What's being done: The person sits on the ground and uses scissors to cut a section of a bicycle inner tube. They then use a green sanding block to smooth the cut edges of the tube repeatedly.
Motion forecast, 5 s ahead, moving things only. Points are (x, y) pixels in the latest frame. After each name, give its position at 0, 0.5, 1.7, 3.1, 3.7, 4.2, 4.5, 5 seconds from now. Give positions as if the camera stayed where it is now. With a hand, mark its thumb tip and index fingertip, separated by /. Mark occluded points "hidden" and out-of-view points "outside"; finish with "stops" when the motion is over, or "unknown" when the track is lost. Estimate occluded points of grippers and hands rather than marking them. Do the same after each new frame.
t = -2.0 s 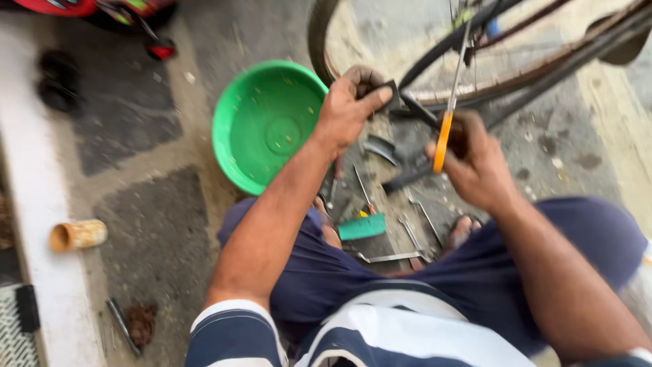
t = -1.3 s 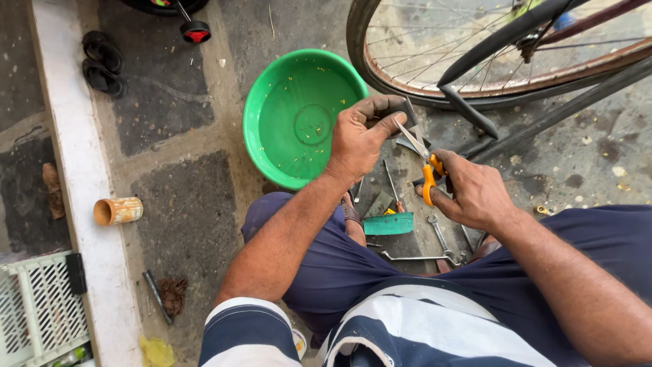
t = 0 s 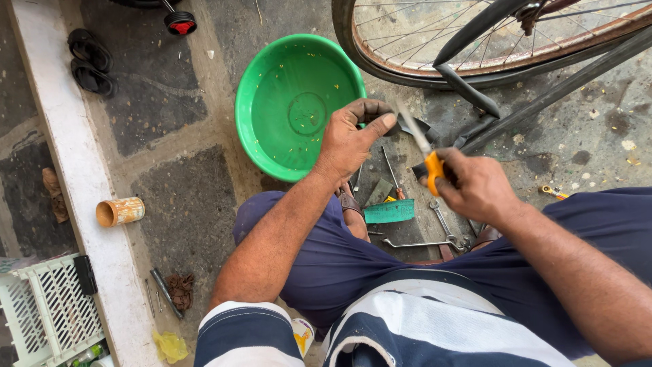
orange-handled scissors: (429, 155) (449, 139) (427, 157) (420, 165) (413, 172) stops
small black rubber patch: (390, 119) (392, 117) (394, 124) (374, 136) (378, 136) (373, 145) stops
left hand: (391, 118)/(392, 110) (387, 115)/(381, 102) (395, 131)/(398, 120) (372, 145)/(372, 126) (376, 144)/(380, 133) (379, 152)/(383, 140) (379, 153)/(384, 145) (375, 155)/(379, 140)
right hand: (434, 180)/(440, 154) (440, 167)/(454, 144) (430, 189)/(438, 157) (417, 192)/(432, 167) (421, 201)/(427, 171) (421, 200)/(424, 169) (420, 198)/(424, 170) (428, 194)/(428, 171)

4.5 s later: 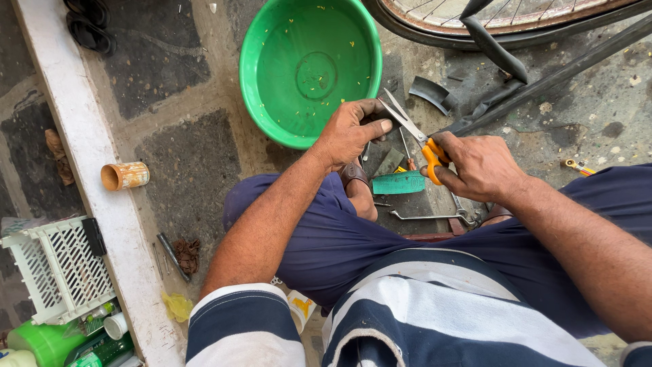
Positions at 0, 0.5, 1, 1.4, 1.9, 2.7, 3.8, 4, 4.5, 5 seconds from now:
small black rubber patch: (385, 115) (382, 118) (381, 112) (381, 102) (391, 104) (387, 106) (390, 114) (390, 111) (392, 108) (392, 113)
left hand: (390, 124)/(396, 116) (386, 126)/(391, 110) (385, 114)/(386, 98) (382, 106)/(381, 94) (388, 111)/(391, 95) (389, 113)/(391, 99) (397, 119)/(378, 103) (398, 119)/(379, 102) (396, 113)/(402, 104) (398, 120)/(402, 116)

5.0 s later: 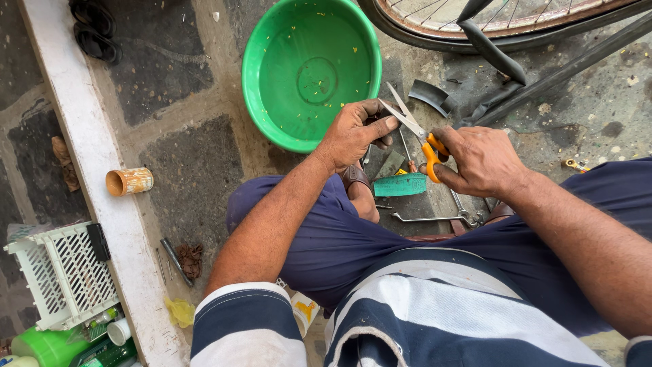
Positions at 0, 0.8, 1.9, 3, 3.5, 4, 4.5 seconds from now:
orange-handled scissors: (426, 139) (424, 141) (429, 143) (641, 165) stops
small black rubber patch: (389, 115) (388, 113) (389, 113) (487, 129) hidden hidden hidden
black bicycle inner tube: (499, 112) (499, 112) (499, 112) (499, 112) (501, 126) (503, 139) (515, 130)
green sanding block: (399, 186) (399, 186) (399, 186) (399, 186) (416, 191) (436, 197) (496, 210)
left hand: (396, 121)/(400, 118) (393, 119)/(386, 103) (396, 121)/(385, 102) (486, 131)/(489, 124) unknown
right hand: (435, 169)/(441, 140) (432, 172)/(439, 143) (437, 167)/(444, 141) outside unknown

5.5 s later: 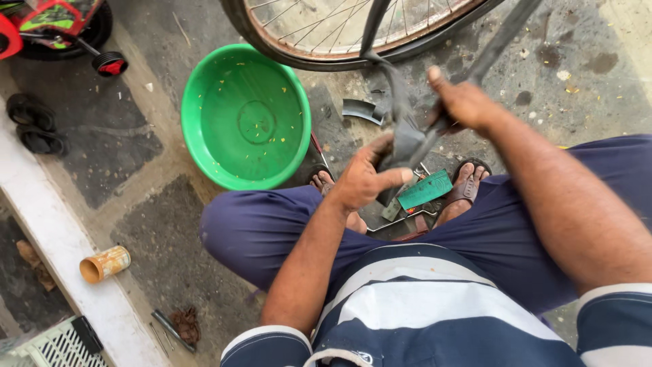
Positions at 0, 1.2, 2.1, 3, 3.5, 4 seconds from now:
black bicycle inner tube: (407, 143) (409, 123) (411, 106) (414, 106) (408, 113) (408, 115)
left hand: (412, 177)/(411, 139) (413, 156)/(400, 148) (405, 148)/(392, 140) (399, 143)/(410, 140) (406, 150)/(397, 121) (404, 151)/(403, 122)
right hand: (431, 75)/(435, 119) (396, 85)/(407, 80) (426, 53)/(419, 57) (411, 54)/(402, 53) (396, 71)/(404, 52) (394, 75)/(405, 56)

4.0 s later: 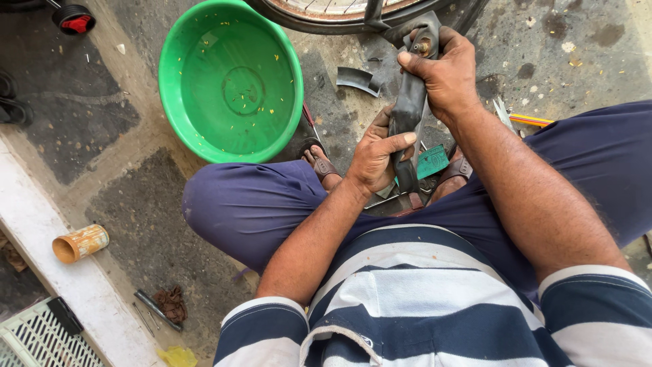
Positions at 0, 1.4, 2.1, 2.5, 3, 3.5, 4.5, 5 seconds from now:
small black rubber patch: hidden hidden hidden hidden (420, 120) (415, 120) (427, 108) (414, 120)
left hand: (410, 137)/(409, 106) (405, 139)/(408, 113) (416, 137)/(427, 125) (416, 137)/(412, 112) (415, 138)/(410, 113) stops
right hand: (403, 57)/(415, 37) (409, 54)/(415, 31) (430, 39)/(432, 22) (441, 66)/(438, 58) (430, 120)/(429, 105) (423, 118)/(429, 107) (434, 107)/(440, 90) (425, 118)/(424, 105)

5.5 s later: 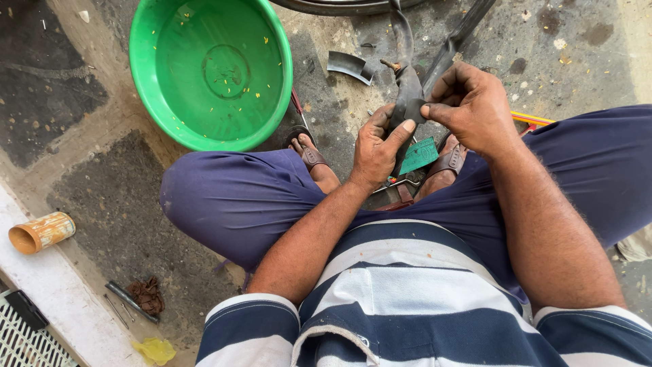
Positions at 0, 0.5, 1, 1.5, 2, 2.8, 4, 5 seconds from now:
orange-handled scissors: hidden hidden hidden (523, 134) (523, 134) hidden (458, 196) (476, 201)
small black rubber patch: (416, 110) (414, 111) (421, 105) (411, 115) (372, 126) (355, 108) (458, 163) (461, 154)
black bicycle inner tube: (409, 97) (409, 95) (392, 104) (413, 112) stops
left hand: (411, 126)/(410, 106) (412, 126)/(409, 106) (398, 118)/(379, 95) (415, 118)/(417, 108) (377, 126)/(374, 112) (353, 113)/(351, 97) (460, 168)/(469, 146) (459, 156)/(475, 128)
right hand: (423, 110)/(436, 97) (425, 107)/(437, 93) (430, 103)/(440, 91) (561, 78)/(580, 69) (515, 183)/(520, 182) (492, 129)/(504, 113) (430, 232)/(471, 201) (451, 230)/(479, 211)

